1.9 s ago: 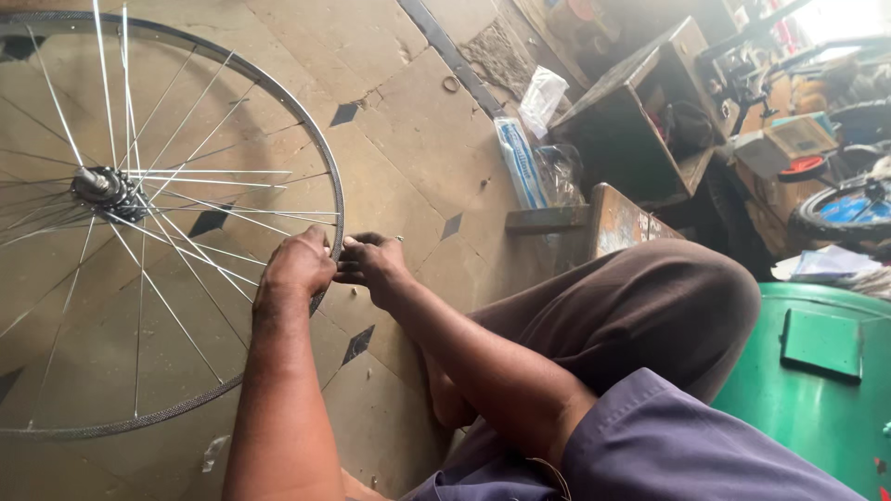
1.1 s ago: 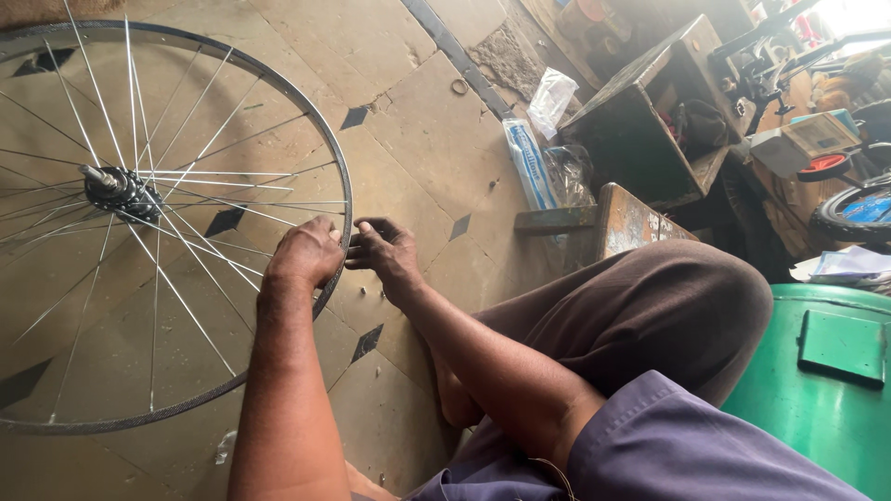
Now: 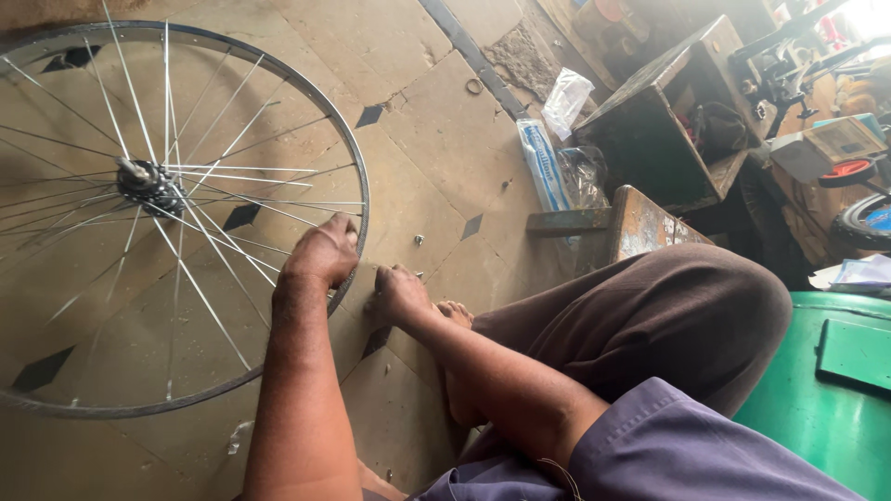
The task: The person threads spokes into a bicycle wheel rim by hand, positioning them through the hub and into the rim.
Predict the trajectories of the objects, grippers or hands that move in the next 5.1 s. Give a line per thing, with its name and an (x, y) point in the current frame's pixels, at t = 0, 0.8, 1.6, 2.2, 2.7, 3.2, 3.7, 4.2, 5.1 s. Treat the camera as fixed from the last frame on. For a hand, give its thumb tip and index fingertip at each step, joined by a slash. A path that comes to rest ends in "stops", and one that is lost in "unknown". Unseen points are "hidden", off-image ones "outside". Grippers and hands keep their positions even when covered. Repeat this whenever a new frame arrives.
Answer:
spoked bicycle wheel: (150, 188) (188, 200) (175, 204) (173, 204) (160, 202) (151, 201) (149, 200) (131, 197) (131, 192)
left hand: (354, 239)/(347, 234) (344, 262)/(335, 273) (351, 251)/(354, 245) (355, 246)/(353, 245) (355, 238)/(351, 239) (355, 245)/(338, 207) (350, 257)/(348, 196) (342, 247)/(336, 181) (336, 247)/(332, 191)
right hand: (371, 308)/(382, 289) (386, 241)/(388, 235) (373, 250)/(372, 242) (375, 248)/(378, 229) (363, 233)/(370, 224) (358, 239)/(363, 243) (363, 229)/(360, 243) (361, 242)/(355, 234) (352, 245)/(352, 236)

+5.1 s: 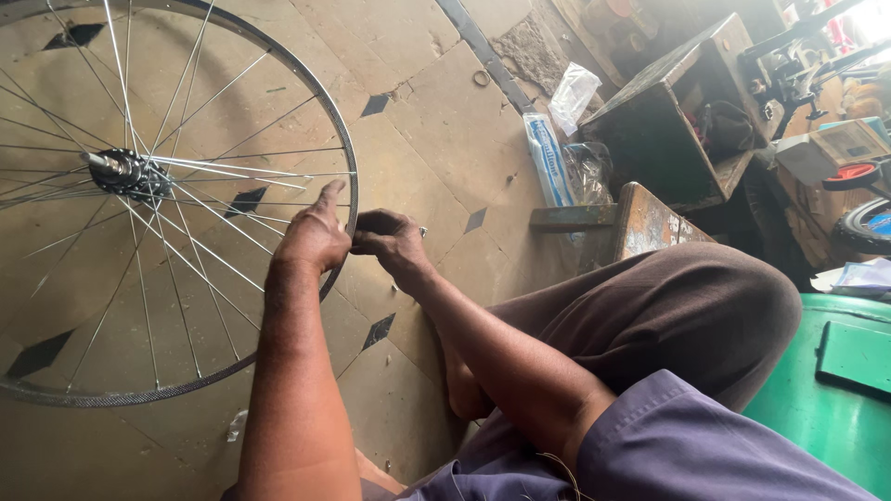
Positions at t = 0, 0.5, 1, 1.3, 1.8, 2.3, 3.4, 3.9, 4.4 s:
spoked bicycle wheel: (129, 175) (130, 177) (130, 173) (129, 172) (125, 170) (150, 176) (125, 163) stops
left hand: (338, 235)/(333, 179) (338, 232)/(329, 184) (338, 241)/(337, 179) (335, 239)/(337, 179) (333, 242)/(332, 186) (335, 236)/(330, 181) (331, 234)/(326, 174) (329, 235)/(333, 173) (325, 228)/(327, 161)

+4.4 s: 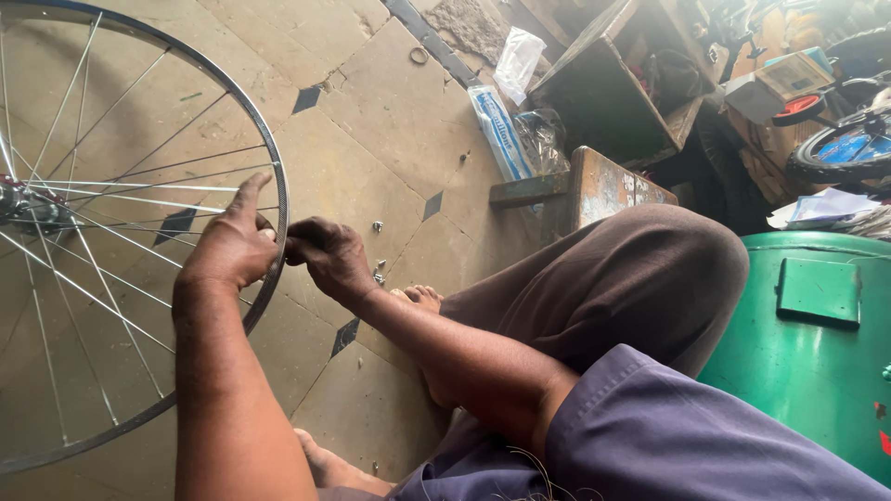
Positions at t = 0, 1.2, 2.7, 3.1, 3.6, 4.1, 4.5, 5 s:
spoked bicycle wheel: (28, 206) (25, 204) (40, 223) (80, 222) (84, 234) (67, 232) (47, 237) (23, 217)
left hand: (266, 244)/(258, 173) (272, 235)/(257, 172) (275, 298)/(277, 272) (213, 215)/(208, 230) (168, 224)/(194, 245) (163, 233)/(171, 248) (147, 235)/(131, 260) (114, 220)/(111, 224)
right hand: (289, 243)/(288, 238) (291, 234)/(287, 227) (350, 289)/(349, 286) (312, 246)/(311, 241) (306, 286)/(303, 281) (295, 312)/(292, 310) (288, 318)/(277, 310) (295, 301)/(285, 300)

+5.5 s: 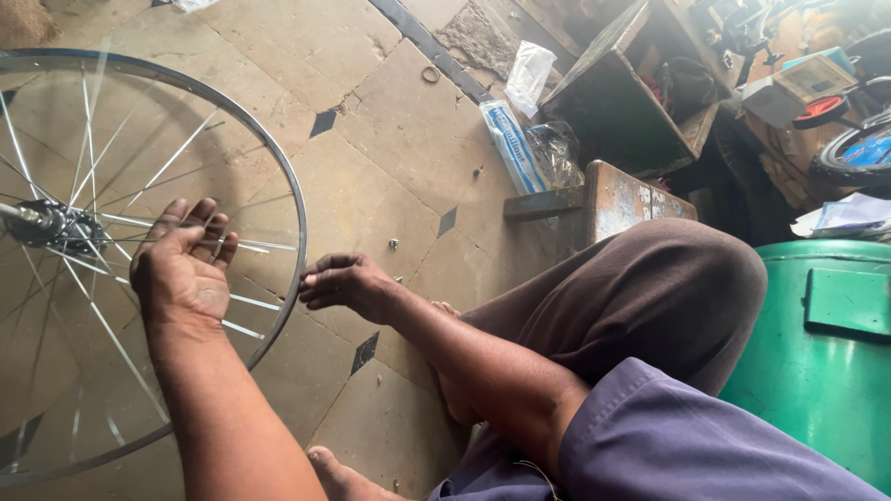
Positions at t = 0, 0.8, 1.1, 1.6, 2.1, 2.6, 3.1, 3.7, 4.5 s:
spoked bicycle wheel: (58, 227) (64, 243) (68, 255) (78, 244) (74, 248) (75, 248) (62, 244) (52, 245) (60, 238)
left hand: (192, 233)/(183, 200) (205, 242)/(146, 252) (275, 260)/(270, 258) (299, 266)/(297, 266) (298, 268)/(297, 265) (295, 265)/(294, 263) (294, 276)/(287, 257) (289, 264)/(283, 254) (293, 252)/(288, 250)
right hand: (312, 278)/(305, 276) (323, 257)/(318, 255) (320, 264)/(313, 260) (311, 276)/(314, 268) (312, 278)/(312, 269) (312, 271)/(312, 253) (315, 249)/(313, 256) (313, 237)/(307, 250) (353, 272)/(354, 266)

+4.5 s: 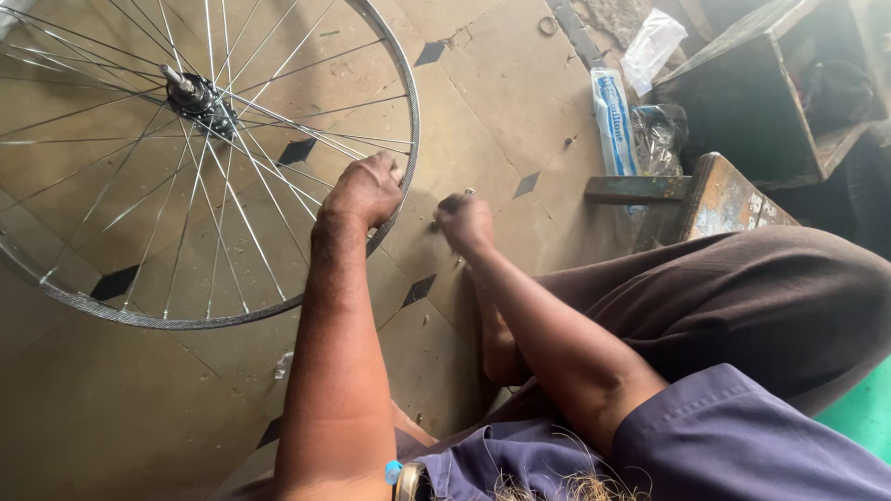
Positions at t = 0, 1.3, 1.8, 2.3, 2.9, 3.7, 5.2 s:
spoked bicycle wheel: (202, 104) (203, 127) (200, 126) (201, 125) (214, 134) (206, 135) (205, 127)
left hand: (398, 174)/(391, 171) (338, 171)/(315, 183) (335, 172)/(314, 184) (338, 184)/(314, 188) (366, 206)/(363, 186) (395, 190)/(391, 182) (391, 181)/(393, 181)
right hand: (440, 210)/(442, 204) (431, 206)/(426, 206) (423, 216)/(432, 207) (410, 219)/(409, 212) (428, 192)/(429, 192) (420, 201)/(415, 187) (404, 196)/(408, 179)

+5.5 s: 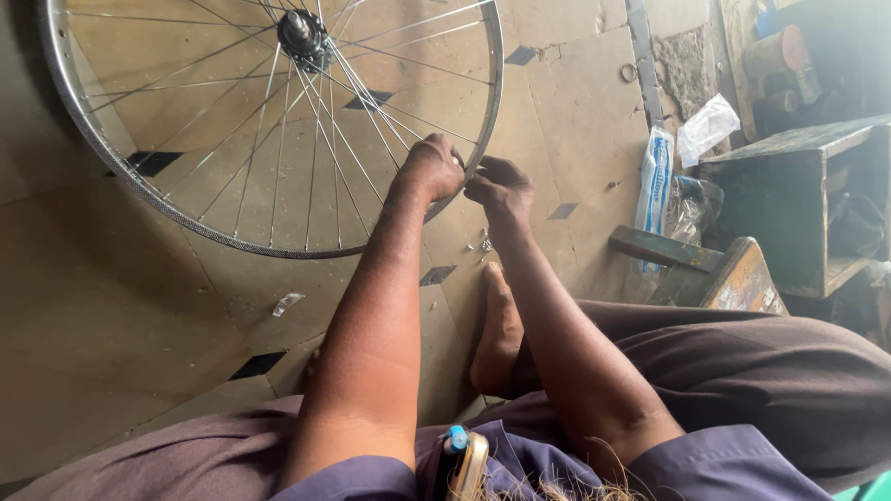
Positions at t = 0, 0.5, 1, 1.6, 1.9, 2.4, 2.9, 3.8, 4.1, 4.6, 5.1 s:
spoked bicycle wheel: (303, 39) (303, 40) (303, 37) (327, 24) (370, 8) (489, 48) (493, 40) (373, 30) (394, 24) (376, 28) (348, 20)
left hand: (456, 163)/(458, 163) (454, 164)/(458, 164) (456, 167)/(454, 166) (470, 161)/(465, 154) (516, 141)/(511, 138) (604, 175)/(589, 177) (586, 177)/(572, 178) (477, 193)/(459, 197) (489, 177)/(468, 186) (473, 187)/(460, 186) (471, 187)/(456, 189)
right hand: (471, 176)/(479, 160) (483, 160)/(479, 163) (481, 161)/(480, 164) (489, 142)/(490, 167) (562, 117)/(577, 117) (600, 217)/(606, 200) (595, 203)/(595, 197) (472, 250)/(465, 240) (471, 262)/(463, 249) (483, 206)/(482, 199) (494, 196)/(489, 188)

